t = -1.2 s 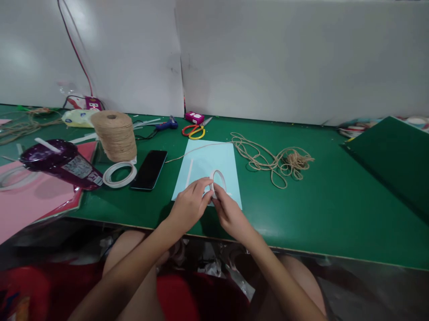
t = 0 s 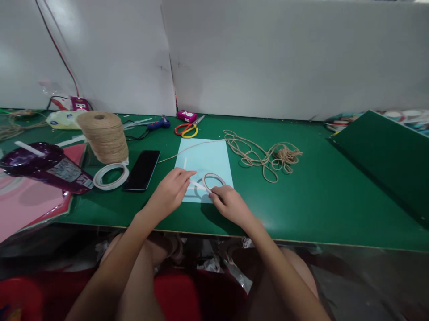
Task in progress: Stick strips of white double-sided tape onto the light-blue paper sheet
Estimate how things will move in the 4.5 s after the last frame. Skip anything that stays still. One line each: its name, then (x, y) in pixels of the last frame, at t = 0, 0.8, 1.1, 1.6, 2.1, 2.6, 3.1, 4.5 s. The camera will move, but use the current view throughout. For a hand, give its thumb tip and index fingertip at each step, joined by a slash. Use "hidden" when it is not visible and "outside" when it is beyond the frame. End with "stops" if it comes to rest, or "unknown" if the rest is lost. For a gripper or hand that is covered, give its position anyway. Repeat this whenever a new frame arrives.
white double-sided tape roll: (214, 184) (231, 180) (239, 175) (243, 170) (243, 166) (261, 170) (265, 172) (265, 172)
white tape strip: (199, 185) (204, 181) (213, 188) (226, 184) (225, 184) (193, 182) (205, 188) (232, 178)
left hand: (189, 182)/(198, 174) (183, 179)/(188, 178) (195, 188)/(197, 189) (206, 197)/(209, 196) (206, 199)/(209, 199) (184, 182)/(186, 182) (193, 180)/(195, 180) (238, 172)/(239, 145)
right hand: (212, 194)/(212, 201) (229, 185)/(228, 191) (238, 179)/(235, 187) (245, 173)/(239, 178) (245, 170)/(240, 173) (259, 175)/(255, 168) (221, 189)/(215, 198) (237, 177)/(227, 180)

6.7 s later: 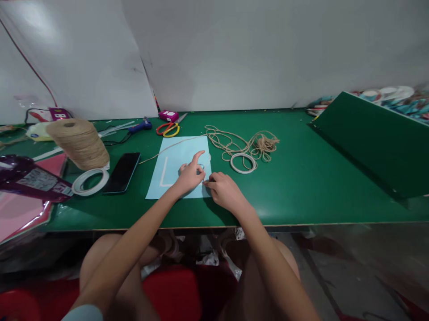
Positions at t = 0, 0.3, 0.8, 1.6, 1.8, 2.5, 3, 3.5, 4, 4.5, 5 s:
white tape strip: (203, 177) (205, 177) (206, 175) (204, 163) (207, 163) (208, 165) (205, 166) (204, 167) (203, 167) (201, 168) (199, 169)
right hand: (212, 186)/(204, 185) (212, 187)/(204, 185) (210, 186)/(204, 185) (211, 189)/(204, 185) (210, 189)/(203, 186) (211, 189)/(204, 187) (211, 189)/(203, 187) (207, 172)/(202, 166) (205, 158)/(204, 157) stops

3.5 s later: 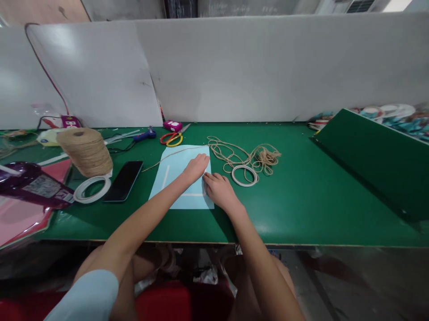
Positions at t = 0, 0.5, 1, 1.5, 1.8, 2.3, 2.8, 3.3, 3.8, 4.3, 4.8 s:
white tape strip: (204, 180) (203, 180) (202, 181) (200, 182) (199, 183) (202, 182) (195, 180) stops
small white tape scrap: hidden hidden hidden hidden hidden (203, 161) (186, 162) (186, 180) (185, 202) (185, 230) (184, 227)
left hand: (203, 165)/(207, 164) (204, 163)/(205, 164) (204, 163)/(205, 165) (202, 162)/(204, 164) (202, 162)/(205, 164) (200, 159)/(204, 160) (186, 162)/(190, 162) (174, 195)/(175, 177) (156, 186)/(163, 188) (182, 223)/(193, 215) (184, 223)/(186, 208)
right hand: (207, 184)/(203, 177) (206, 170)/(205, 168) (208, 168)/(206, 167) (206, 167)/(205, 167) (205, 167)/(204, 167) (205, 169)/(204, 169) (206, 169)/(204, 168) (198, 187)/(201, 174) (197, 186)/(200, 174) (218, 180)/(215, 169) (239, 183)/(238, 183)

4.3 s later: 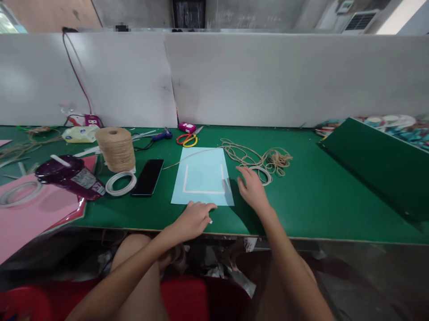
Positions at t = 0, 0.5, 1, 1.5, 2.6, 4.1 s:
white double-sided tape roll: (260, 176) (257, 175) (239, 168) (295, 167) (212, 176) (213, 186)
loose tangled jute twine: (259, 160) (259, 160) (245, 161) (243, 164) stops
left hand: (209, 215)/(217, 208) (209, 215)/(209, 202) (209, 190)/(213, 186) (210, 190)/(217, 186) (207, 188)/(205, 179) (196, 184)/(196, 187)
right hand: (239, 178)/(235, 168) (256, 182)/(254, 182) (242, 176)/(240, 177) (297, 173)/(298, 165) (209, 188)/(207, 178) (210, 193)/(210, 201)

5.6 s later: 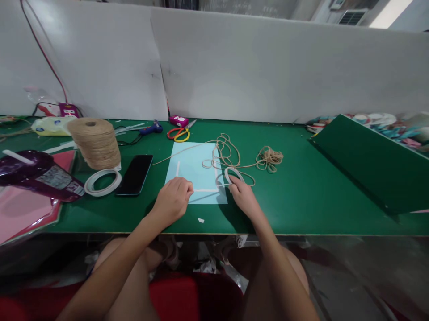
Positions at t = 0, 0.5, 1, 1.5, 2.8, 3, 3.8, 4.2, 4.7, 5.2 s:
white double-sided tape roll: (233, 177) (239, 179) (241, 178) (252, 171) (232, 185) (231, 185) (238, 176) (252, 170) (271, 167) (275, 169)
white tape strip: (210, 187) (211, 189) (215, 189) (225, 189) (200, 184) (200, 184) (211, 188) (220, 189) (162, 168) (161, 163)
left hand: (188, 191)/(189, 195) (188, 191)/(188, 195) (191, 194)/(192, 199) (197, 198)/(200, 204) (176, 175)/(176, 175) (176, 175)/(175, 175) (183, 191)/(185, 192) (187, 198)/(190, 201) (161, 172)/(157, 173) (155, 169)/(152, 166)
right hand: (232, 185)/(223, 178) (236, 188)/(231, 186) (240, 184)/(234, 186) (250, 179)/(242, 177) (229, 192)/(226, 200) (228, 193)/(228, 202) (240, 183)/(237, 189) (259, 173)/(253, 177) (266, 174)/(268, 168) (208, 176)/(205, 166)

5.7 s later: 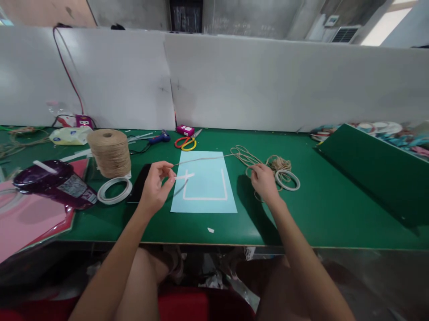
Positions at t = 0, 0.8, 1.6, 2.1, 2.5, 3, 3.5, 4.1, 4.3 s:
white tape strip: (184, 177) (199, 157) (203, 163) (204, 169) stops
left hand: (174, 177)/(172, 166) (180, 152)/(180, 142) (182, 161)/(181, 155) (184, 169)/(187, 162) stops
right hand: (249, 171)/(244, 169) (219, 169)/(218, 172) (224, 169)/(226, 173) (223, 168)/(223, 172) (222, 167)/(223, 171) (222, 167)/(223, 170) (221, 167)/(223, 170) (221, 168)/(226, 167) (225, 167)/(229, 166)

